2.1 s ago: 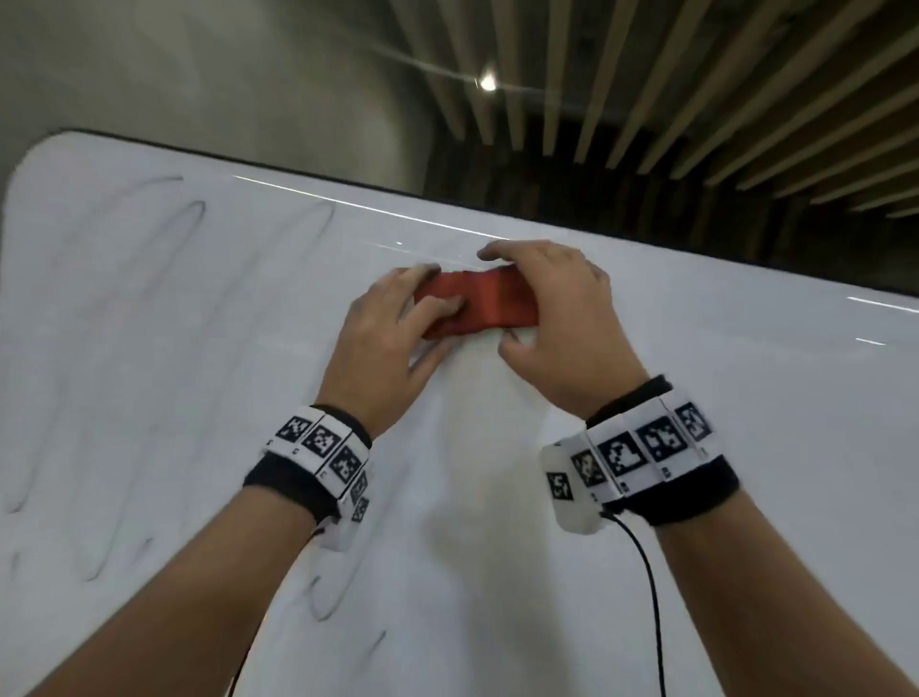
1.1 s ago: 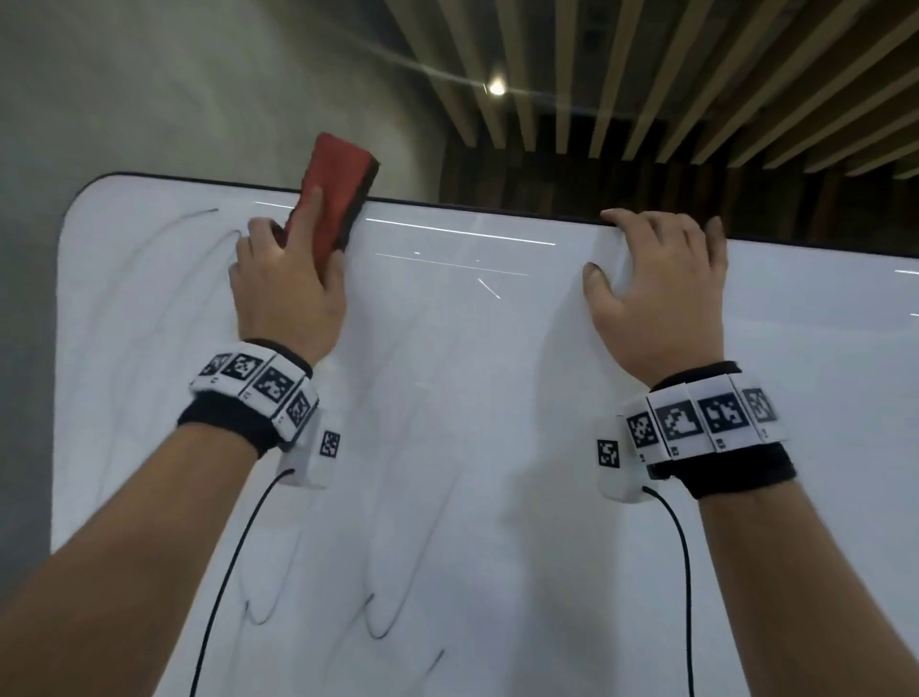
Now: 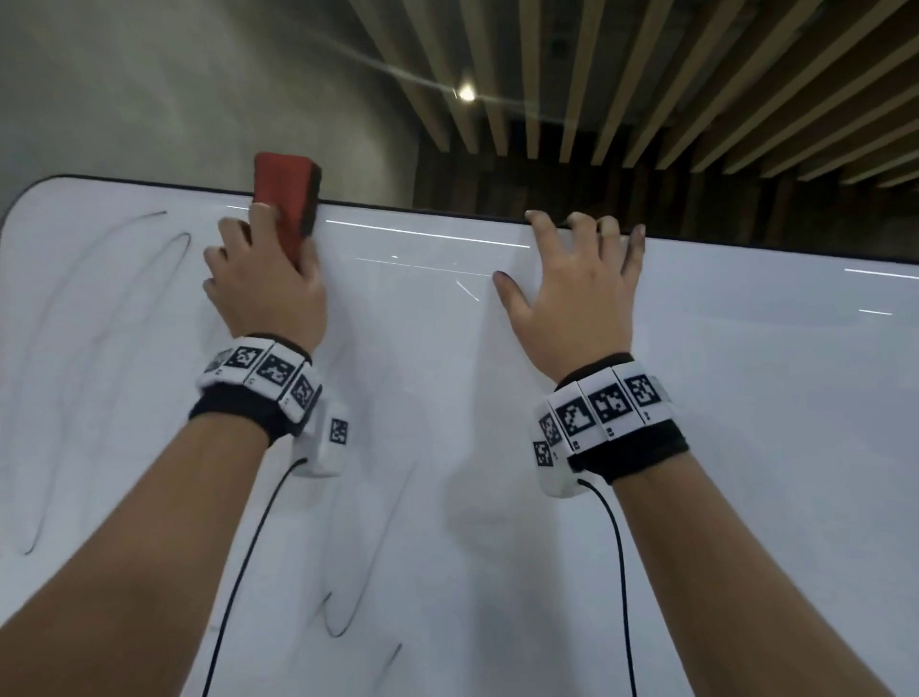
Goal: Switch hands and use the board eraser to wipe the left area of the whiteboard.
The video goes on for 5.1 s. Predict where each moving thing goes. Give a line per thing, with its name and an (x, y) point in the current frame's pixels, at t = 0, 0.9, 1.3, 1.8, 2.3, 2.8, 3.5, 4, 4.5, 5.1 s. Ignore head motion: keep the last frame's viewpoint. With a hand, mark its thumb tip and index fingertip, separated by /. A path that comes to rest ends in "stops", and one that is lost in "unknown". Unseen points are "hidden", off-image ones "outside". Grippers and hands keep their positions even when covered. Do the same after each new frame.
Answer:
red board eraser: (284, 210) (317, 300) (320, 311) (339, 320) (295, 266) (207, 245) (181, 258) (217, 295) (167, 333) (60, 372)
left hand: (307, 244)/(267, 220) (329, 338)/(299, 308) (326, 354)/(303, 321) (332, 359)/(319, 320) (289, 308)/(271, 272) (210, 283)/(183, 255) (183, 294)/(160, 266) (215, 331)/(197, 299) (169, 369)/(143, 342) (83, 375)/(46, 379)
right hand: (504, 269)/(541, 217) (510, 275)/(546, 215) (507, 276)/(547, 218) (435, 294)/(469, 212) (365, 281)/(398, 200) (322, 280)/(374, 202) (320, 283)/(374, 204) (336, 368)/(368, 260) (338, 379)/(364, 286) (335, 377)/(363, 297)

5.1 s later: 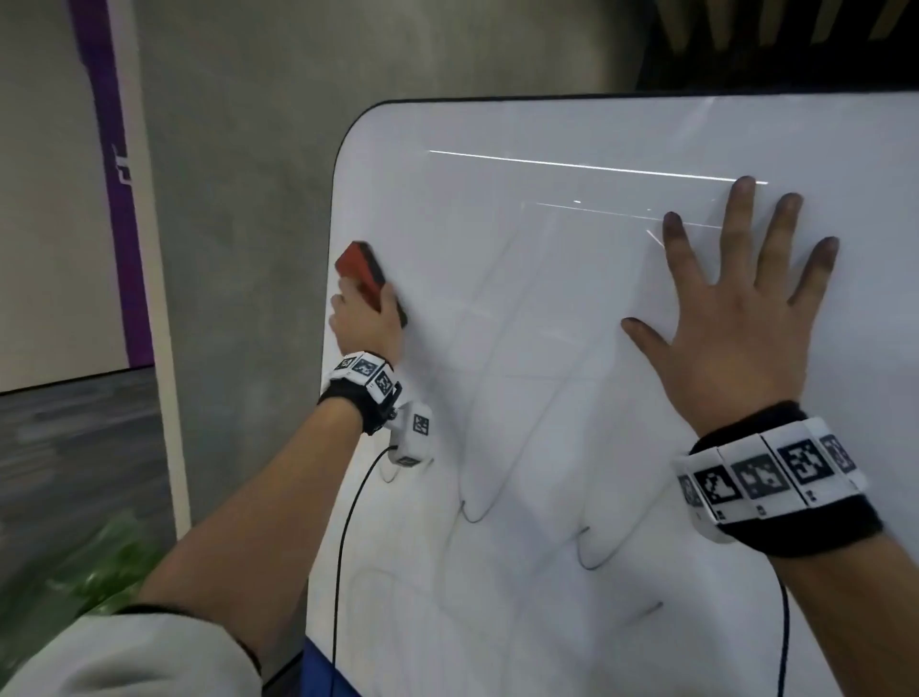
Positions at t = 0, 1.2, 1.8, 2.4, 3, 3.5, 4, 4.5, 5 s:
red board eraser: (369, 283) (493, 270) (526, 246) (494, 380) (460, 421) (521, 350) (434, 353) (609, 364) (437, 421)
left hand: (385, 288)/(359, 289) (526, 285)/(487, 280) (552, 278)/(514, 254) (515, 400)/(481, 382) (481, 439)/(451, 425) (548, 370)/(507, 350) (455, 356)/(424, 360) (638, 394)/(586, 362) (460, 423)/(427, 425)
right hand: (633, 311)/(691, 216) (639, 329)/(680, 243) (747, 353)/(706, 277) (707, 398)/(747, 312) (693, 398)/(741, 316) (683, 406)/(726, 327) (755, 438)/(829, 332) (752, 434)/(825, 337) (768, 453)/(814, 360)

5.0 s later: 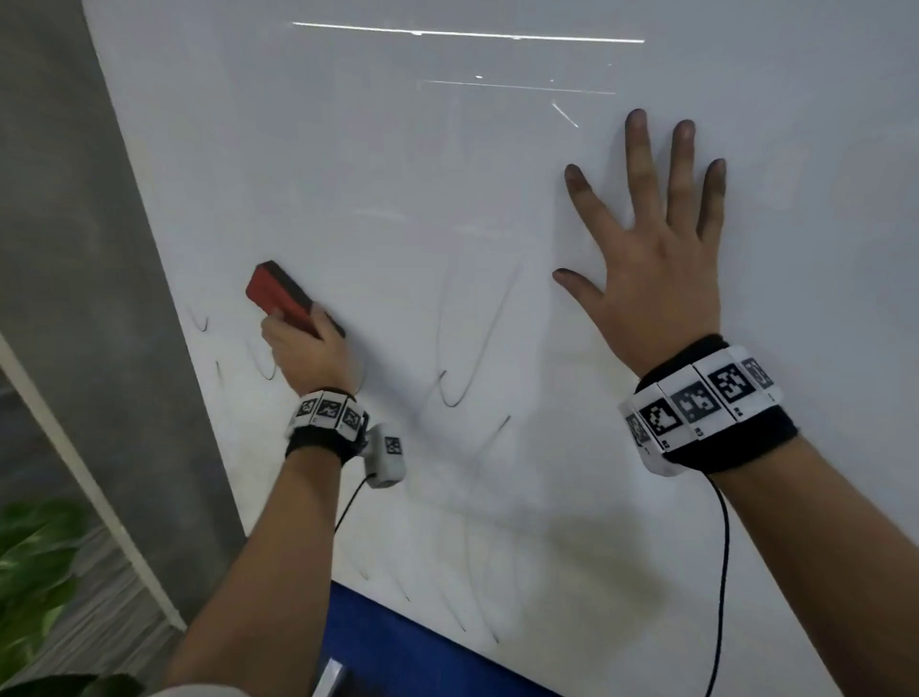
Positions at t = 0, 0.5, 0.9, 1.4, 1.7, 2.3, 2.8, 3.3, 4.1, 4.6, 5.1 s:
red board eraser: (293, 305) (435, 314) (520, 379) (498, 339) (469, 390) (490, 468) (531, 602) (531, 545) (467, 640) (474, 622) (453, 524)
left hand: (313, 301)/(287, 312) (450, 348)/(422, 312) (523, 413)/(512, 375) (510, 377)/(480, 338) (481, 418)/(455, 387) (510, 469)/(486, 476) (531, 580)/(520, 604) (553, 551)/(526, 552) (464, 631)/(455, 653) (467, 605)/(453, 624) (472, 521)/(447, 526)
right hand: (565, 265)/(587, 166) (563, 267)/(582, 182) (582, 267)/(579, 195) (600, 286)/(618, 202) (599, 298)/(611, 217) (620, 409)/(629, 332) (617, 433)/(625, 369) (617, 449)/(623, 388) (608, 482)/(613, 422) (595, 491)/(595, 432) (551, 462)/(535, 401)

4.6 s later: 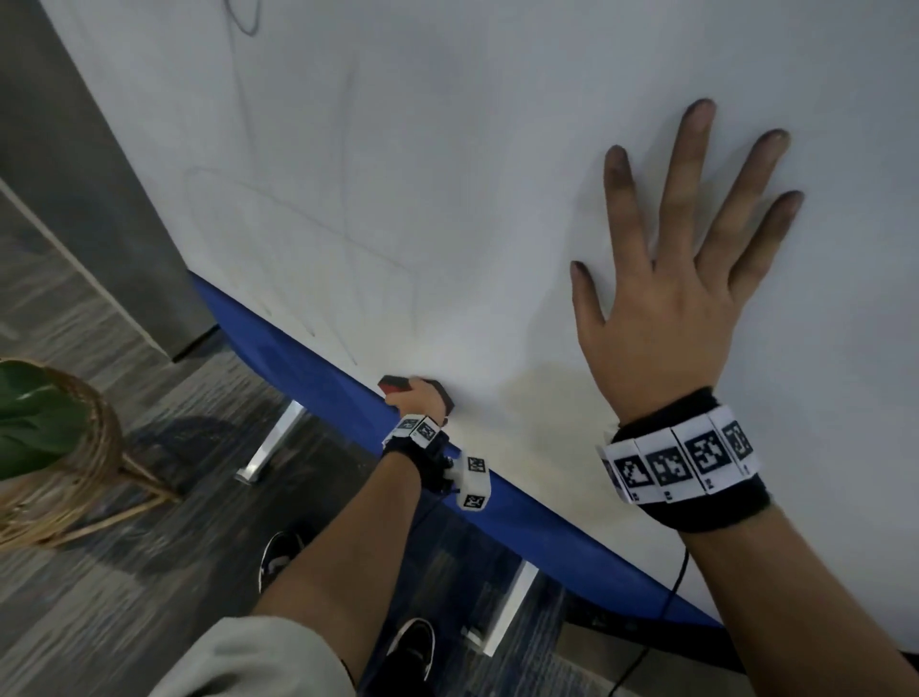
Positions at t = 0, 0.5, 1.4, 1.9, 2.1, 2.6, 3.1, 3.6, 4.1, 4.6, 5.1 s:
red board eraser: (416, 394) (399, 283) (335, 164) (340, 226) outside outside outside outside (66, 32) (68, 0) outside
left hand: (411, 377)/(395, 391) (422, 282)/(394, 286) (344, 145)/(324, 166) (353, 205)/(326, 221) outside (283, 16)/outside outside outside (68, 21)/(59, 43) (94, 16)/(59, 6) (115, 0)/outside
right hand: (595, 259)/(633, 150) (544, 200)/(547, 61) (511, 144)/outside (494, 145)/outside (517, 126)/(493, 19) (433, 9)/outside outside outside outside outside outside

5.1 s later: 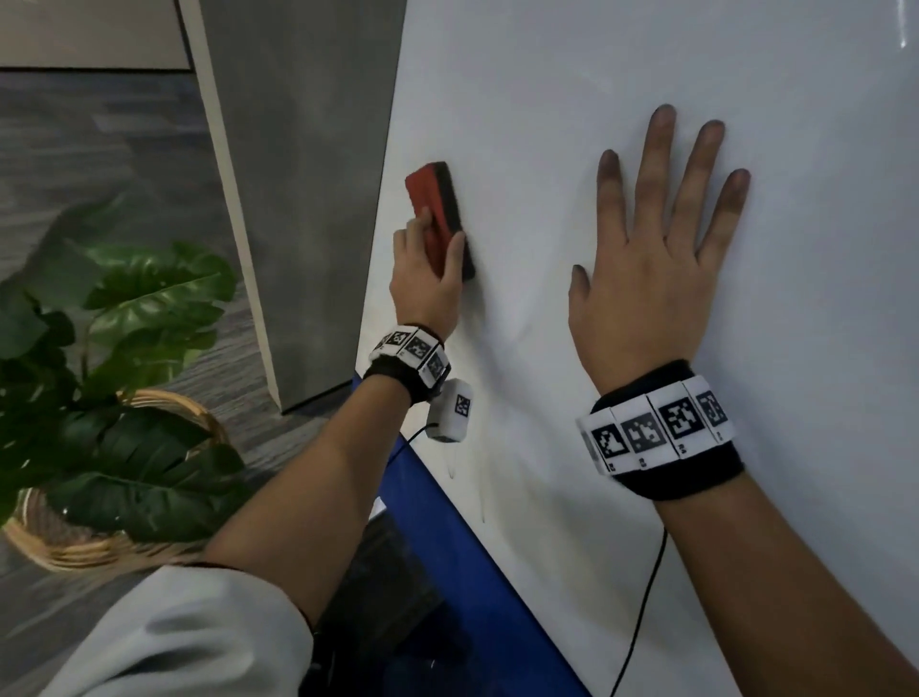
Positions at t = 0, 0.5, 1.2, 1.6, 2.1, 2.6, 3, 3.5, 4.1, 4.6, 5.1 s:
red board eraser: (439, 220) (502, 334) (476, 433) (527, 430) (489, 546) (475, 452) (511, 429) (443, 470) (438, 377) (425, 417) (396, 393)
left hand: (455, 238)/(429, 219) (524, 352)/(491, 324) (492, 428)/(469, 426) (548, 443)/(512, 421) (468, 529)/(462, 547) (489, 460)/(464, 449) (528, 448)/(494, 422) (441, 458)/(423, 464) (451, 379)/(432, 371) (430, 415)/(415, 415) (396, 384)/(385, 390)
right hand: (606, 259)/(629, 151) (624, 292)/(631, 198) (694, 466)/(689, 380) (685, 480)/(685, 403) (673, 497)/(656, 431) (649, 496)/(635, 429) (580, 457)/(564, 392) (568, 443)/(559, 378) (567, 437)/(547, 381) (545, 434)/(526, 369) (537, 435)/(519, 375)

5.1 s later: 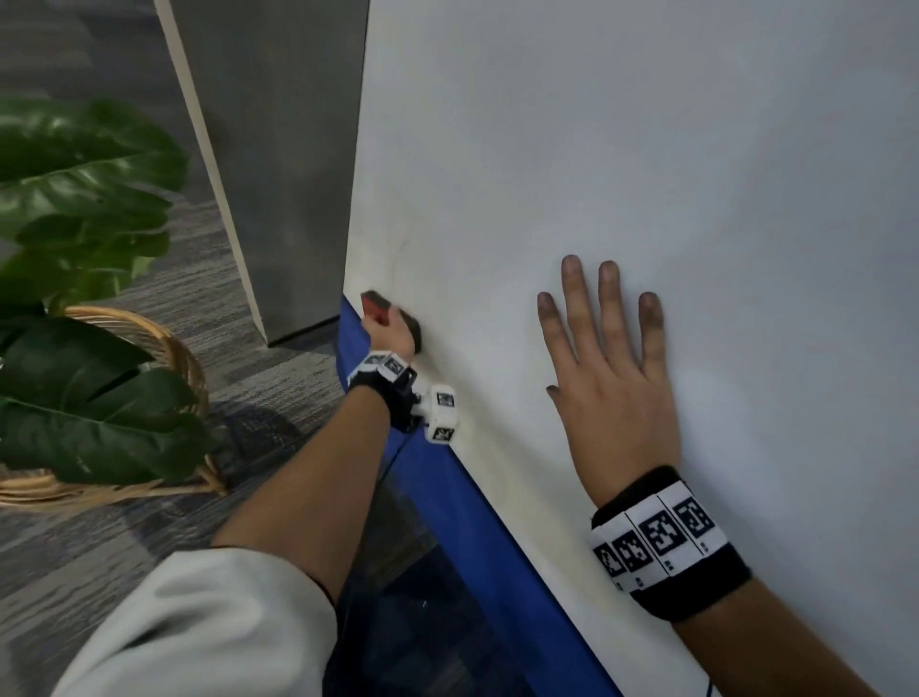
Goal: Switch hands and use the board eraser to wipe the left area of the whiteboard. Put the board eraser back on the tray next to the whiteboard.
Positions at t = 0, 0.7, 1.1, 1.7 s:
red board eraser: (391, 320) (415, 408) (448, 312) hidden
left hand: (391, 309)/(377, 316) (419, 391)/(403, 401) (463, 321)/(436, 297) unknown
right hand: (575, 374)/(561, 287) (572, 377)/(557, 293) (549, 423)/(541, 337) unknown

